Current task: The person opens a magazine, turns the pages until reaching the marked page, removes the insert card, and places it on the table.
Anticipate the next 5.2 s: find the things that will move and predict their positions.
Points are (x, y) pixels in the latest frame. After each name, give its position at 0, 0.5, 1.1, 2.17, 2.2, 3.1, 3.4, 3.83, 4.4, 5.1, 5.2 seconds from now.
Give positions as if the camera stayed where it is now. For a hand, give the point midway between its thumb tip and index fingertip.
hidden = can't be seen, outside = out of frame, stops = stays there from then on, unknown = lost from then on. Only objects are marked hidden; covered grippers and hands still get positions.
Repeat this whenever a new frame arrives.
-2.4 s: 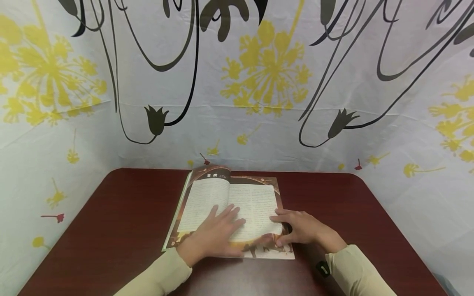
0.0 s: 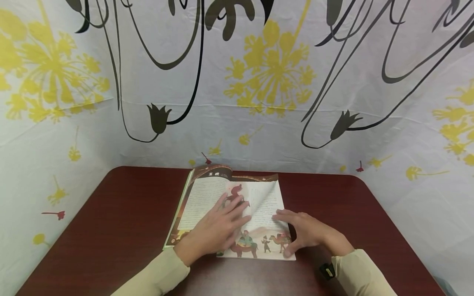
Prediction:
left hand: (248, 223) (242, 223) (234, 231) (235, 227) (235, 227) (246, 235) (247, 239) (242, 232) (243, 222) (242, 229) (241, 230)
right hand: (283, 235) (282, 237) (283, 237) (283, 238) (283, 238) (279, 234) (277, 229) (281, 223) (288, 212) (282, 227) (281, 233)

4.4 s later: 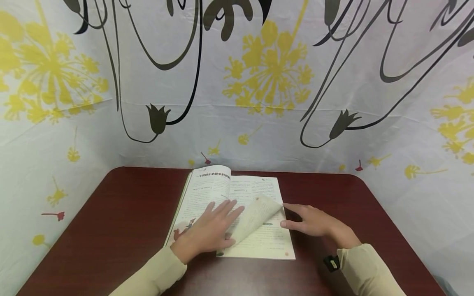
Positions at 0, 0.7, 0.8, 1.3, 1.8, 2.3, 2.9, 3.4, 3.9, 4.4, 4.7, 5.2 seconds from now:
left hand: (242, 222) (241, 229) (241, 229) (240, 231) (234, 231) (234, 230) (229, 223) (238, 224) (250, 239) (247, 237) (246, 234) (244, 230)
right hand: (287, 212) (282, 227) (281, 232) (282, 236) (282, 237) (282, 236) (282, 236) (282, 236) (280, 235) (278, 230) (280, 226) (284, 209)

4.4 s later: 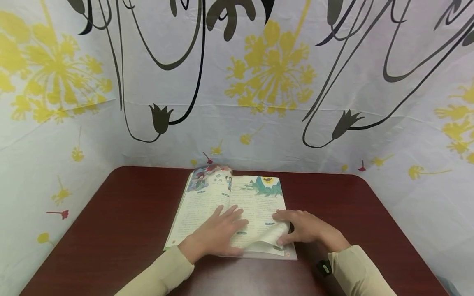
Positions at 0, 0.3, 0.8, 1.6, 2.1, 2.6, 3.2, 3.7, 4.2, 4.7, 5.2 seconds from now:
left hand: (249, 237) (248, 233) (246, 230) (249, 222) (244, 224) (240, 227) (235, 227) (233, 227) (235, 225) (243, 226) (253, 237)
right hand: (280, 230) (282, 226) (286, 209) (288, 207) (284, 235) (284, 238) (285, 239) (284, 238) (284, 237) (281, 234) (280, 230)

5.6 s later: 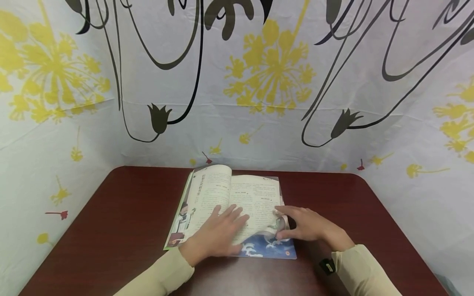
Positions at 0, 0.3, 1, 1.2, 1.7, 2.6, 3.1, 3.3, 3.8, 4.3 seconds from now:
left hand: (250, 230) (248, 225) (254, 226) (253, 227) (249, 225) (238, 225) (234, 224) (234, 223) (249, 237) (246, 232)
right hand: (281, 221) (282, 213) (285, 204) (285, 205) (281, 232) (283, 238) (283, 237) (282, 236) (280, 232) (279, 219)

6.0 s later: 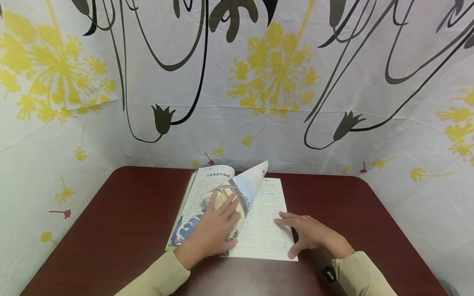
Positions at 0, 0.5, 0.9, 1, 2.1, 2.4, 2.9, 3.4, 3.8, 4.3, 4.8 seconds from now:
left hand: (241, 227) (240, 225) (239, 225) (238, 225) (246, 228) (250, 236) (248, 234) (246, 229) (250, 226) (249, 226) (245, 228)

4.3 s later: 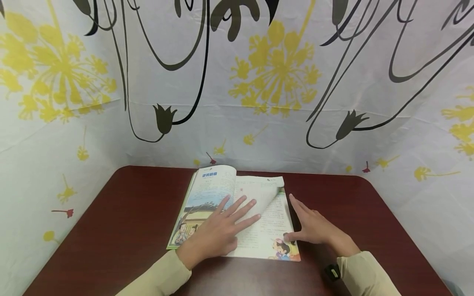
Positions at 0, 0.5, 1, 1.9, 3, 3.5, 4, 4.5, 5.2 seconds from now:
left hand: (251, 226) (246, 228) (245, 228) (240, 227) (233, 221) (250, 235) (250, 239) (248, 232) (253, 229)
right hand: (291, 216) (287, 237) (287, 238) (287, 238) (286, 236) (284, 235) (282, 230) (287, 222) (293, 205)

